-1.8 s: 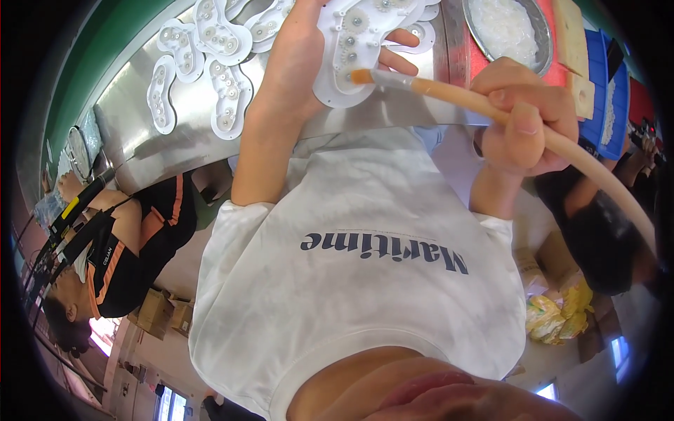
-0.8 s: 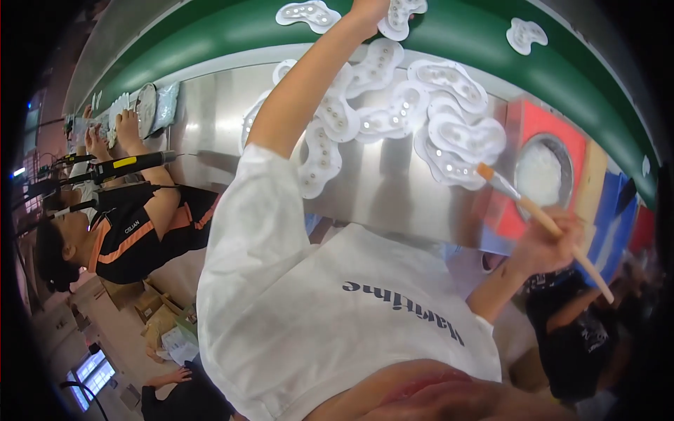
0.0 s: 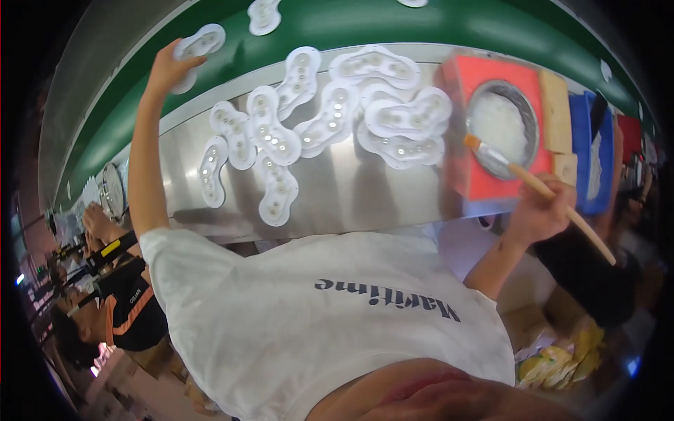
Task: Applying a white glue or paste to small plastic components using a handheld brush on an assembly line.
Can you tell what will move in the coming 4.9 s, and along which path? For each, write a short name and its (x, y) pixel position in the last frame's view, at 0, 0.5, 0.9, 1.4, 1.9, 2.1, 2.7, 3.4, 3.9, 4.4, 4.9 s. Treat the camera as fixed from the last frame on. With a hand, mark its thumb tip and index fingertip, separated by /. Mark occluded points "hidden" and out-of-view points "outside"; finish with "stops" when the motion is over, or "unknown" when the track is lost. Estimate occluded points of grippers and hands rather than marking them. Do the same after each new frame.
wooden-handled glue brush: (546, 191) (558, 166) (543, 154) (551, 184) (505, 185) (500, 207) (489, 222) (495, 202) (486, 203) (486, 204) (485, 193)
white curved plastic gear housing: (196, 51) (408, 132) (401, 133) (421, 134) (410, 144) (408, 144) (397, 148) (399, 155) (387, 149) (385, 147) (373, 139)
left hand: (203, 63)/(191, 44) (398, 95)/(438, 118) (383, 109)/(427, 111) (404, 108)/(446, 114) (390, 112)/(435, 114) (390, 108)/(436, 116) (387, 107)/(433, 114) (376, 119)/(430, 122) (363, 111)/(417, 108) (363, 108)/(419, 108) (351, 103)/(397, 97)
right hand: (567, 191)/(553, 183) (551, 146)/(540, 142) (530, 131)/(520, 129) (574, 200)/(557, 183) (523, 182)/(506, 175) (511, 198)/(497, 191) (493, 218)/(486, 207) (503, 205)/(496, 187) (498, 213)/(491, 191) (504, 210)/(493, 186) (492, 184)/(478, 181)

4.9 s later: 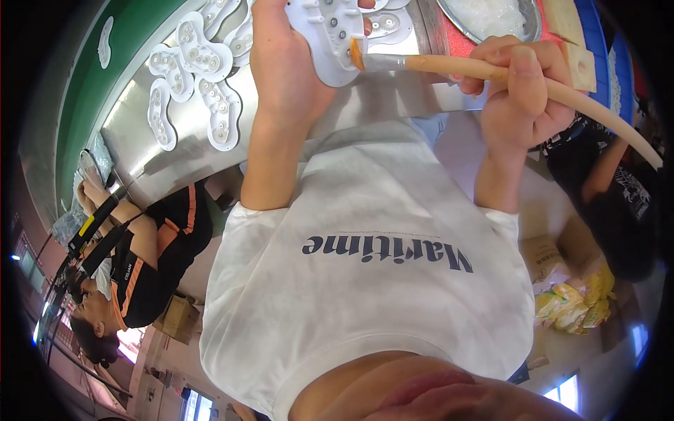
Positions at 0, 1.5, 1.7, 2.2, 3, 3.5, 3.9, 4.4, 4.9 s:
wooden-handled glue brush: (516, 78) (577, 94) (581, 58) (594, 90) (525, 111) (505, 110) (507, 109) (506, 94) (492, 102)
white curved plastic gear housing: (331, 19) (354, 15) (369, 14) (380, 5) (389, 16) (377, 15) (365, 14) (360, 13) (342, 14)
left hand: outside outside (330, 4)/(394, 1) outside (334, 18)/(373, 4) (320, 15)/outside (303, 11)/outside (304, 10)/outside (293, 8)/outside
right hand: (526, 63)/(501, 61) (599, 93)/(580, 77) (564, 25)/(551, 23) (617, 97)/(592, 80) (545, 118)/(532, 92) (512, 116)/(513, 89) (512, 111)/(510, 90) (509, 113)/(501, 74) (507, 122)/(495, 87)

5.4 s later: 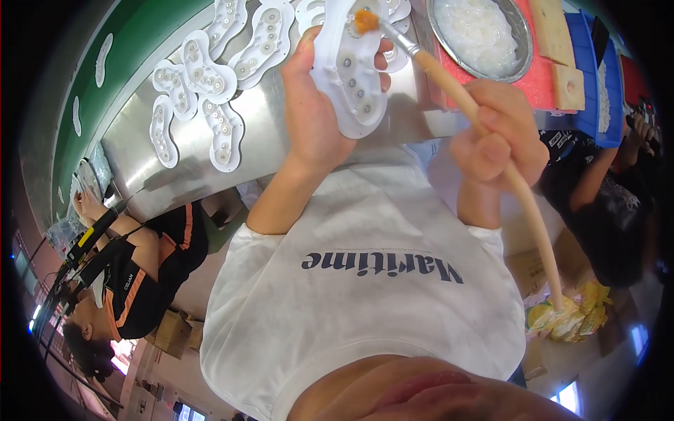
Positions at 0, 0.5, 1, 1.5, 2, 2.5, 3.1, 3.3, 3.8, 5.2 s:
wooden-handled glue brush: (484, 128) (465, 159) (474, 78) (536, 46) (554, 76) (560, 102) (593, 156) (594, 140) (571, 65) (511, 140)
white curved plastic gear housing: (349, 58) (331, 50) (223, 35) (102, 36) stops
white curved plastic gear housing: hidden hidden hidden (97, 73) (102, 80) (234, 2) (255, 30) stops
white curved plastic gear housing: hidden hidden hidden hidden hidden outside outside outside (403, 58) (388, 122)
left hand: (302, 38)/(355, 24) (292, 39)/(333, 20) (215, 26)/outside (123, 29)/(109, 39) (111, 68)/(104, 79) (243, 20)/outside outside outside (325, 15)/(364, 22) (330, 9)/(407, 13)
right hand: (490, 135)/(485, 108) (456, 146)/(462, 116) (508, 95)/(485, 64) (559, 45)/(535, 40) (576, 75)/(557, 65) (588, 115)/(566, 93) (604, 153)/(590, 135) (596, 120)/(584, 109) (548, 30)/(534, 30) (516, 129)/(506, 110)

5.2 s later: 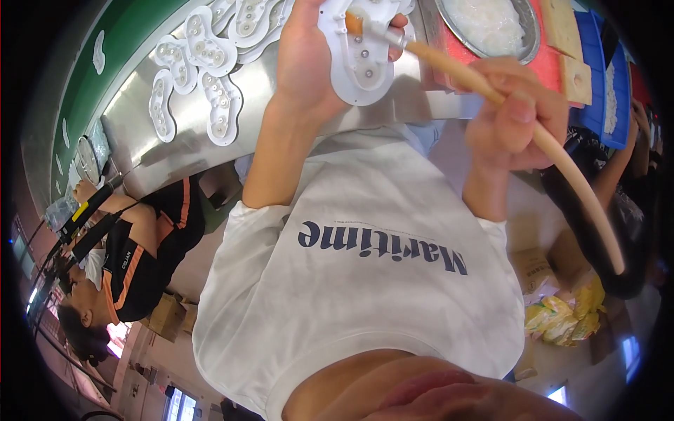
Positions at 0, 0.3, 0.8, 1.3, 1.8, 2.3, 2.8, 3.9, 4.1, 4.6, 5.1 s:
wooden-handled glue brush: (511, 109) (503, 116) (505, 120) (521, 84) (508, 94) (510, 94) (566, 107) (542, 86) (545, 83) (502, 129) (502, 139)
white curved plastic gear housing: (358, 37) (327, 44) (332, 55) (354, 33) (345, 34) (324, 8) outside outside outside outside outside
left hand: outside outside outside outside outside outside outside outside/(426, 9) (366, 7)/(411, 13) (350, 12)/(391, 13) (334, 9)/(375, 5)
right hand: (516, 96)/(505, 79) (506, 99)/(494, 91) (504, 103)/(497, 91) (536, 80)/(515, 62) (513, 87)/(504, 73) (506, 72)/(492, 72) (579, 96)/(560, 87) (573, 95)/(552, 81) (574, 93)/(552, 76) (495, 122)/(504, 103) (498, 147)/(500, 114)

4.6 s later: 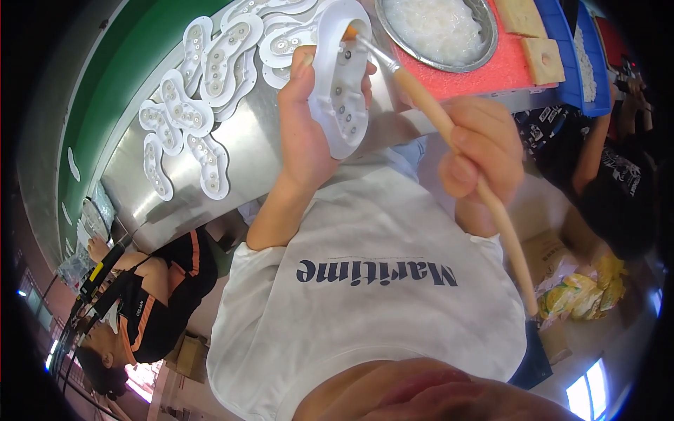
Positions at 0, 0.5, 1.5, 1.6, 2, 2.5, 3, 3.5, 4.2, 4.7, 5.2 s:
wooden-handled glue brush: (463, 151) (464, 162) (457, 175) (466, 144) (435, 172) (443, 157) (445, 145) (454, 130) (436, 102) (465, 93) (538, 88)
white curved plastic gear housing: (339, 80) (331, 76) (312, 77) (315, 82) (299, 86) (272, 97) (268, 103) (256, 114) (266, 123) (238, 94) (119, 44)
left hand: (301, 63)/(342, 52) (285, 63)/(324, 48) (270, 63)/(312, 43) (270, 63)/(316, 40) (260, 60)/(320, 37) (249, 48)/(317, 21) (243, 48)/(310, 20) (246, 44)/(309, 20) (269, 38)/(330, 22) (252, 34)/(312, 23) (111, 31)/(126, 29)
right hand: (455, 147)/(463, 123) (459, 172)/(460, 136) (458, 172)/(452, 131) (470, 149)/(457, 115) (431, 162)/(432, 134) (446, 148)/(430, 127) (440, 127)/(434, 112) (440, 110)/(432, 104) (456, 91)/(432, 79) (475, 79)/(457, 75) (576, 92)/(548, 84)

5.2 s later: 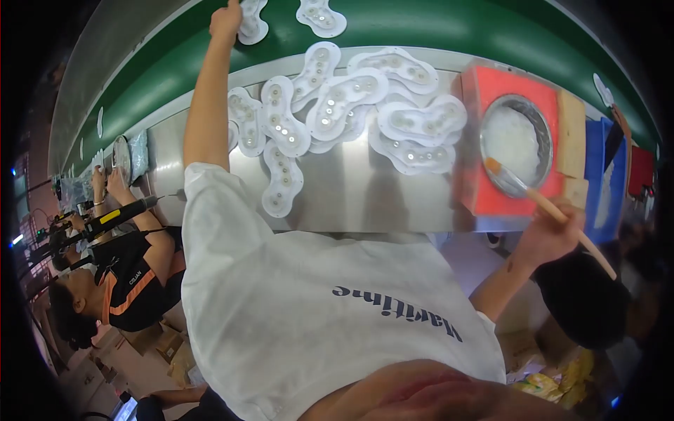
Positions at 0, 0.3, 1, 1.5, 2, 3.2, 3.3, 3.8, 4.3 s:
wooden-handled glue brush: (554, 212) (556, 200) (573, 200) (558, 168) (561, 215) (499, 248) (502, 246) (504, 257) (508, 224)
white curved plastic gear housing: (251, 18) (232, 44) stops
white curved plastic gear housing: (319, 14) (315, 18) (364, 55) (417, 171) (439, 159) (407, 148) (405, 148) (411, 149) (411, 156)
left hand: outside/(242, 3) outside/(280, 9) (389, 17)/(408, 26) (416, 141)/(450, 147) (443, 130)/(476, 137) (418, 109)/(461, 123) (417, 110)/(460, 124) (420, 111)/(461, 126) (421, 118)/(464, 128)
right hand: (578, 219)/(561, 210) (580, 208)/(564, 200) (573, 187)/(565, 183) (549, 147)/(540, 143) (586, 240)/(569, 218) (504, 239)/(497, 227) (508, 240)/(501, 228) (499, 239)/(493, 233) (522, 225)/(514, 211)

